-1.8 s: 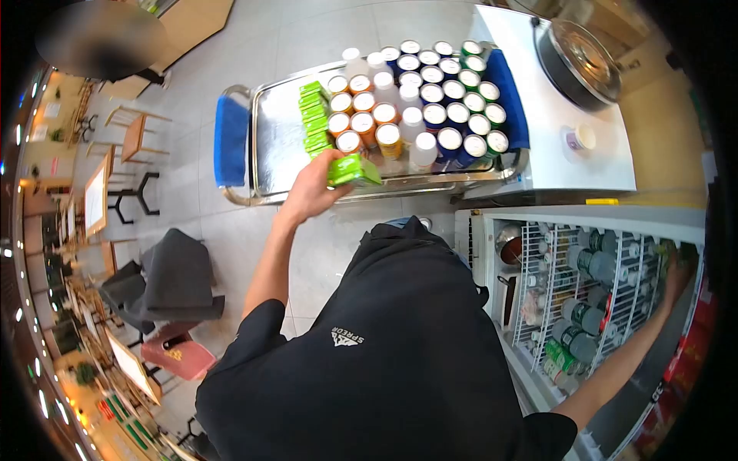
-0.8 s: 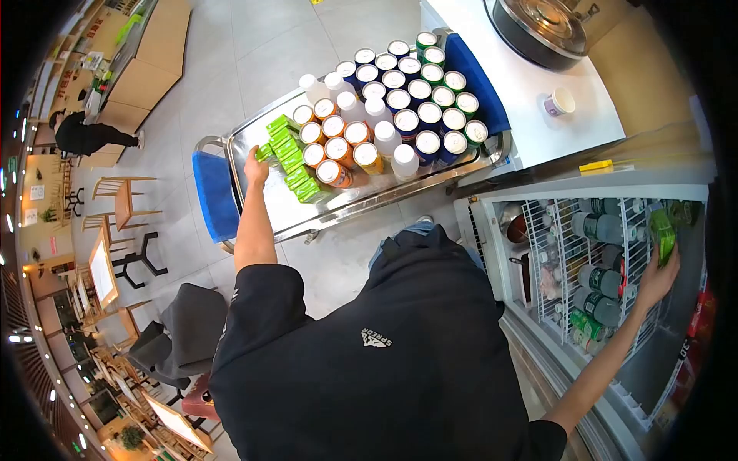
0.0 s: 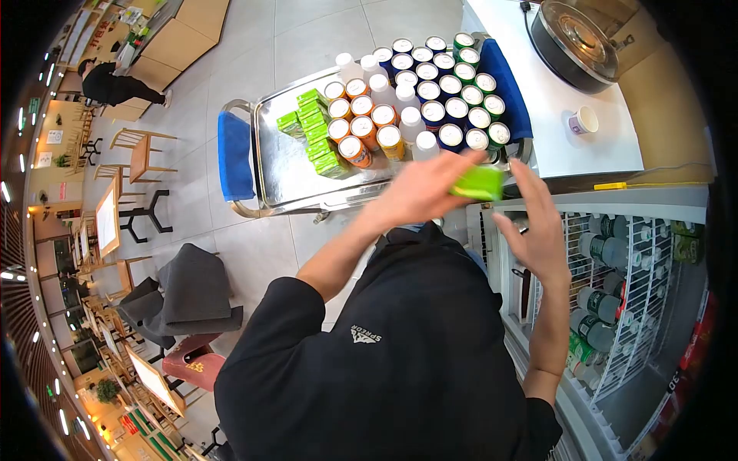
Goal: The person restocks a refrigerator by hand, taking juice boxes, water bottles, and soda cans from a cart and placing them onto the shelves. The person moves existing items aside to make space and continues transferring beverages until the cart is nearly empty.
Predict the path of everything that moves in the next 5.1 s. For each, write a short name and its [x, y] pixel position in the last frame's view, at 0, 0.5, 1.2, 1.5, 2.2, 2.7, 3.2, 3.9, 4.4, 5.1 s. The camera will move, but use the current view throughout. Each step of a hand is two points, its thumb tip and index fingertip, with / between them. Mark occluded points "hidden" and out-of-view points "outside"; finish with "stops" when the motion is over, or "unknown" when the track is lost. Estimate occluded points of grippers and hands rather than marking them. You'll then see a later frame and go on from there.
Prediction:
green juice box: [477, 183] [286, 143] [291, 131] stops
green juice box: hidden hidden [686, 239] [688, 222] [529, 261] [279, 154] [293, 144] stops
green juice box: hidden hidden hidden hidden hidden hidden hidden [688, 249] [616, 281] [289, 169]
left hand: [463, 201]/[478, 155] [285, 150]/[271, 138] [289, 138]/[268, 129] [340, 158]/[335, 143] [517, 273]/[553, 234] [281, 164]/[267, 146] [299, 155]/[281, 141] [364, 161]/[360, 150] [525, 255]/[557, 207] [293, 177]/[277, 162]
right hand: [508, 212]/[517, 168] [638, 289]/[656, 276] [683, 236]/[691, 232] [681, 217]/[695, 227] [531, 272]/[546, 248] [616, 271]/[630, 252] [652, 290]/[662, 278] [684, 245]/[693, 255] [616, 300]/[641, 286] [589, 258]/[608, 238]

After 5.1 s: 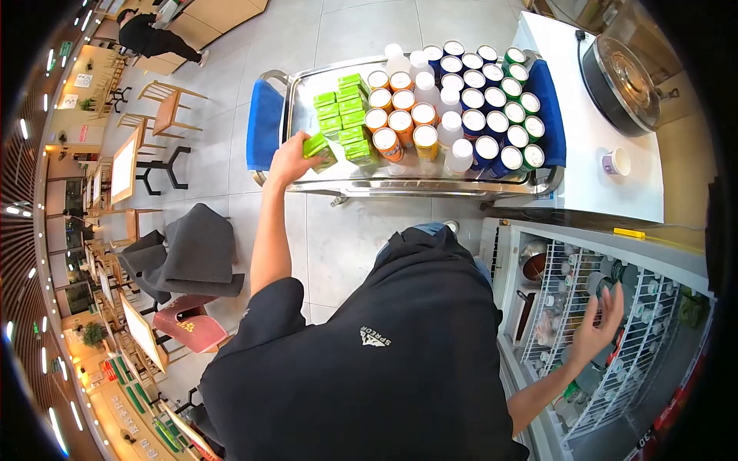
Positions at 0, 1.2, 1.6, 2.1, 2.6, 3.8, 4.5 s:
green juice box: [319, 150] [328, 134] stops
green juice box: hidden [687, 311] [670, 346] [521, 253] [322, 162] [331, 144] [328, 146]
left hand: [322, 158]/[309, 140] [432, 154]/[435, 146] [510, 185]/[523, 177] [501, 265]/[529, 231] [318, 172]/[309, 156] [332, 156]/[315, 122] [450, 178]/[448, 156]
right hand: [597, 300]/[618, 285] [688, 305]/[699, 312] [665, 348]/[674, 355] [518, 262]/[533, 246] [596, 291]/[608, 272] [588, 322]/[597, 310] [686, 313]/[696, 314]

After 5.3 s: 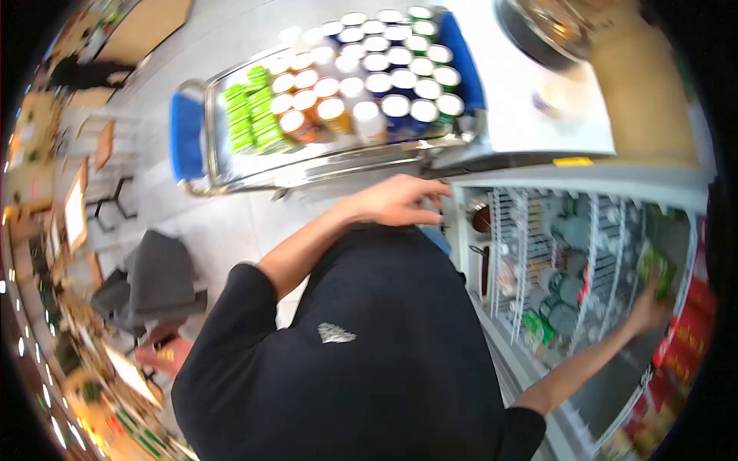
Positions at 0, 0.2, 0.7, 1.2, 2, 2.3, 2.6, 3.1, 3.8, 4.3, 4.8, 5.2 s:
green juice box: [656, 270] [580, 269] [343, 159] [243, 158] [250, 154] [250, 154] [250, 154] [250, 154] [249, 146] stops
green juice box: hidden hidden hidden hidden hidden hidden hidden hidden hidden [670, 215] [669, 211] [647, 272]
left hand: [434, 222]/[450, 194] [446, 234]/[475, 190] [343, 175]/[337, 141] [247, 169]/[234, 155] [271, 74]/[253, 59] [270, 77]/[256, 68] [272, 72]/[256, 68] [244, 127]/[229, 107] [259, 155]/[241, 126] [257, 153]/[241, 123] [258, 146]/[249, 130] [402, 192]/[409, 166]
right hand: [657, 273]/[667, 283] [586, 284]/[604, 286] [458, 214]/[471, 177] unknown

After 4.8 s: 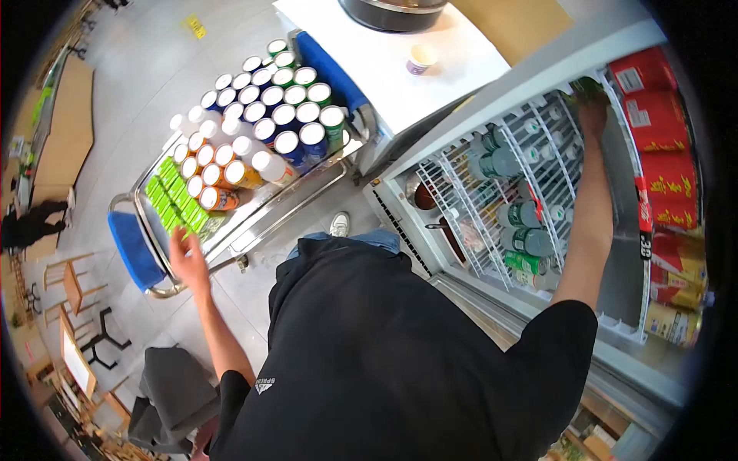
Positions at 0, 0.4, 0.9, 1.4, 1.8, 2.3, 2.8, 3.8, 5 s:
green juice box: [588, 89] [590, 156] [314, 206] [209, 236] [210, 228] stops
green juice box: hidden hidden hidden hidden hidden hidden [597, 95] [472, 216] [195, 247]
left hand: [191, 235]/[178, 225] [315, 217]/[311, 192] [317, 225]/[309, 188] [214, 245]/[198, 237] [220, 235]/[187, 227] [224, 235]/[194, 236] [210, 241]/[191, 242] [419, 229]/[439, 175] [191, 256]/[169, 256]
right hand: [574, 93]/[591, 91] [592, 164]/[612, 162] [332, 211]/[312, 182] [408, 190]/[416, 152] [458, 189]/[482, 160] [535, 166]/[550, 151] [583, 93]/[595, 85] [479, 227]/[500, 196] [384, 200]/[382, 178]

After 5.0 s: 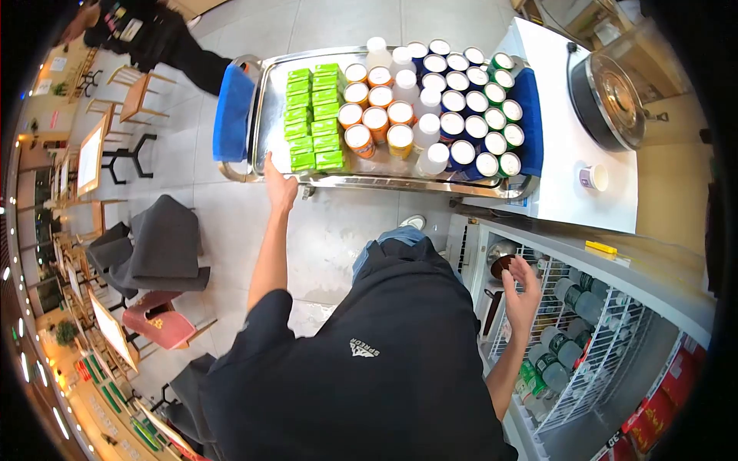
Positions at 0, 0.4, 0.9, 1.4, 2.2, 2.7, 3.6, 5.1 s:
white-capped translucent drink bottle: [432, 160] [438, 157] [467, 207] [556, 386] [590, 404] [592, 403] hidden hidden
white-capped translucent drink bottle: [427, 130] [427, 130] [427, 130] [427, 130] [426, 127] [473, 151] [586, 392] [589, 404]
white-capped translucent drink bottle: [430, 101] [430, 101] [430, 101] [430, 101] [430, 101] [430, 101] [430, 101] [446, 117]
left hand: [293, 168]/[271, 152] [451, 173]/[447, 138] [490, 230]/[501, 200] [488, 156]/[501, 129] [432, 125]/[427, 97] [474, 158]/[487, 122] [559, 377]/[610, 363] [439, 98]/[439, 83]
right hand: [508, 274]/[519, 256] [506, 280]/[515, 266] [489, 282]/[529, 254] [566, 377]/[582, 393] [603, 408]/[598, 420] [597, 401]/[596, 406] [580, 400]/[600, 414] [593, 398]/[600, 403]

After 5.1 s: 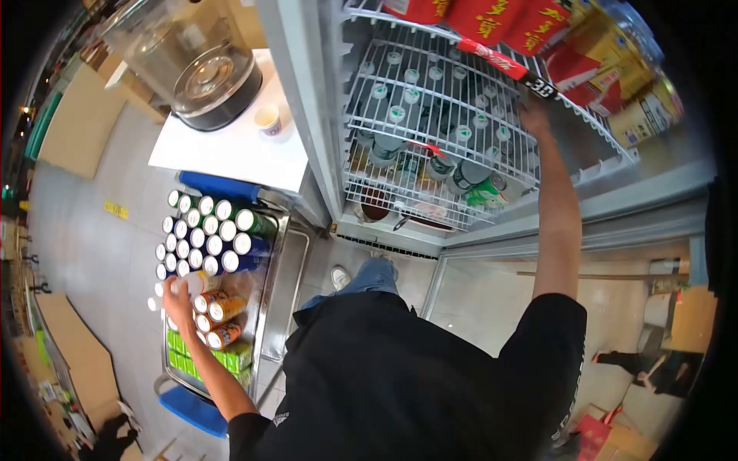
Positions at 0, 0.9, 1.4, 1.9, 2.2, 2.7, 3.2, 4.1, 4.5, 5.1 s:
white-capped translucent drink bottle: [194, 284] [459, 186] [536, 122] [541, 121] [542, 115] [538, 101] [538, 101] hidden hidden hidden
white-capped translucent drink bottle: [180, 295] [180, 295] [185, 288] [176, 292] [161, 295] [238, 258] [478, 172] [552, 125] [549, 121] hidden
left hand: [183, 282]/[175, 277] [242, 263]/[213, 233] [185, 290]/[170, 284] [165, 294]/[151, 288] [145, 301]/[130, 292] [221, 280]/[201, 254] [247, 265]/[214, 228] [168, 291]/[153, 289] [170, 289]/[152, 283] [156, 297]/[137, 284]
right hand: [520, 103]/[528, 90] [439, 182]/[469, 152] [516, 117]/[554, 118] [519, 129]/[557, 122] [525, 127]/[550, 126] [407, 214]/[405, 176] [455, 180]/[489, 145] [541, 130]/[566, 127] [520, 135]/[530, 128] [405, 193]/[409, 172]

